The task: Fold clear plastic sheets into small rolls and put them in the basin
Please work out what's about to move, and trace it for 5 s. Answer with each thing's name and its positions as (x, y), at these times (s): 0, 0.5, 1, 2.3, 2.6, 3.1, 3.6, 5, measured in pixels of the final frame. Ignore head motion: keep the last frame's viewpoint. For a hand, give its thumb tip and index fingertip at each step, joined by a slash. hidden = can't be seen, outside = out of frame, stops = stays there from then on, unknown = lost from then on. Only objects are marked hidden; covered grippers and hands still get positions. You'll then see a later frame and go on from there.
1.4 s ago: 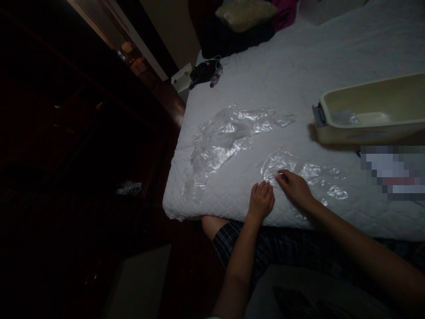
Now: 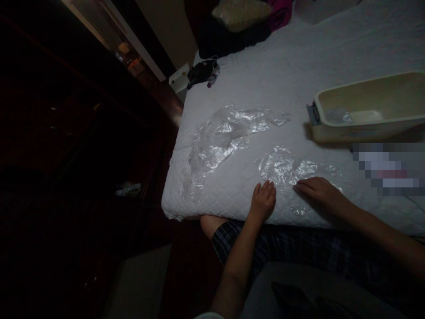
left hand: (273, 197)/(276, 189) (276, 198)/(280, 189) (276, 198)/(278, 187) (276, 198)/(277, 189) (276, 198)/(276, 189) (276, 198)/(278, 189) (277, 199)/(285, 192) (280, 200)/(284, 188)
right hand: (301, 192)/(294, 189) (299, 196)/(288, 193) (295, 195)/(286, 192) (282, 181)/(282, 180) (282, 181)/(283, 182) (285, 181)/(283, 181) (287, 176)/(284, 170) (294, 209)/(288, 203)

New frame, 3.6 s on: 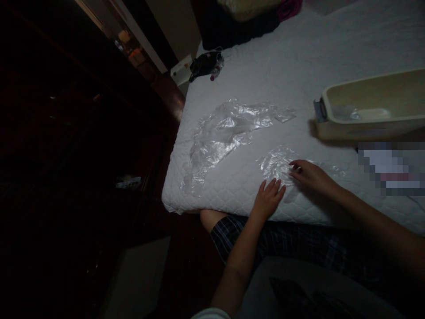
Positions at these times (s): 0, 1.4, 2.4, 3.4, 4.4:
left hand: (277, 196)/(286, 189) (281, 197)/(285, 185) (283, 196)/(288, 189) (280, 195)/(278, 180) (280, 196)/(279, 181)
right hand: (289, 173)/(286, 167) (295, 206)/(288, 200) (295, 172)/(291, 169) (296, 163)/(294, 153) (298, 182)/(290, 176)

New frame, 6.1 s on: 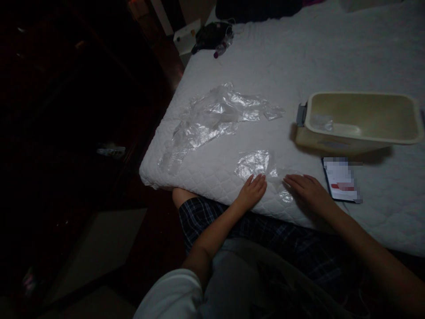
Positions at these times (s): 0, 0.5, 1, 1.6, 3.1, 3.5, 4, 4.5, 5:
small clear plastic sheet: (268, 171) (268, 171) (264, 169) (264, 170) (263, 170) (262, 170) (262, 170) (260, 166) (259, 165)
right hand: (296, 190)/(284, 182) (297, 190)/(285, 183) (288, 190)/(280, 181) (283, 193)/(273, 184) (276, 198)/(271, 194) (283, 193)/(276, 188) (278, 198)/(272, 194) (275, 173)/(273, 170) (273, 167)/(274, 160)

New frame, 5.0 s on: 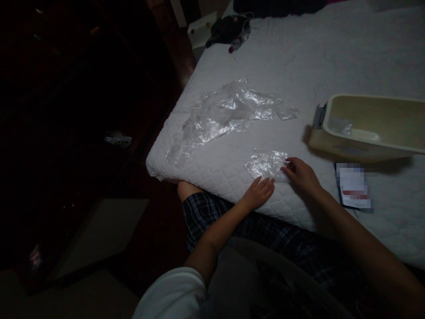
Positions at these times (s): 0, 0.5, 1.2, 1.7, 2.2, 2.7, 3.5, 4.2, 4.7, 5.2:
left hand: (269, 193)/(273, 188) (269, 193)/(272, 188) (267, 193)/(276, 187) (267, 192)/(276, 188) (268, 193)/(276, 187) (268, 193)/(276, 188) (247, 162)/(247, 161) unknown
right hand: (283, 167)/(284, 161) (292, 187)/(288, 177) (295, 188)/(296, 181) (291, 180)/(290, 174) (280, 175)/(276, 172) (278, 181)/(271, 179) (289, 168)/(290, 169) (283, 167)/(285, 166) (285, 169)/(287, 168) (289, 160)/(286, 154)

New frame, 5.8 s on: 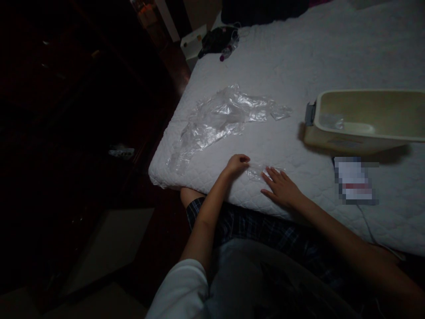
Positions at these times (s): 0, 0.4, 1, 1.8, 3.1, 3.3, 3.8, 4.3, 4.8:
small clear plastic sheet: (265, 173) (265, 172) (263, 172) (262, 172) (265, 175) (266, 175) (267, 177) (262, 178) (255, 177)
left hand: (249, 165)/(251, 161) (248, 165)/(247, 161) (250, 176)/(256, 170) (250, 175)/(251, 173) (250, 173)/(254, 171) (253, 177)/(255, 177) (254, 182)/(253, 186) (252, 183)/(253, 183) (243, 192)/(247, 182)
right hand: (262, 190)/(260, 173) (262, 190)/(261, 173) (262, 189)/(260, 172) (268, 182)/(265, 169) (279, 175)/(278, 176) (280, 176)/(278, 179) (285, 187)/(276, 187) (254, 193)/(256, 175) (260, 190)/(260, 175)

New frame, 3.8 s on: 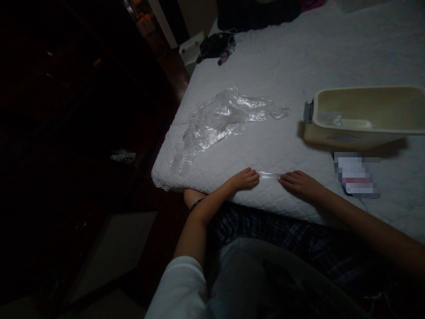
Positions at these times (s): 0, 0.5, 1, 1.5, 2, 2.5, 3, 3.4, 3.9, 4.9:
small clear plastic sheet: (269, 175) (264, 176) (257, 176) (266, 170) (259, 171) (259, 166) (260, 171) (262, 167) (264, 166) (263, 162)
left hand: (257, 181)/(255, 185) (254, 182)/(255, 182) (246, 191)/(250, 181) (246, 190)/(250, 180) (247, 190)/(250, 179) (252, 190)/(252, 179) (250, 175)/(255, 170) (259, 174)/(261, 170) (260, 170)/(260, 168) (259, 165)/(260, 163)
right hand: (288, 185)/(278, 185) (257, 192)/(258, 174) (262, 188)/(261, 174) (277, 177)/(282, 162) (267, 171)/(269, 159) (266, 174)/(258, 170) (268, 171)/(262, 169) (270, 172)/(264, 167) (270, 172)/(265, 168) (267, 168)/(270, 161)

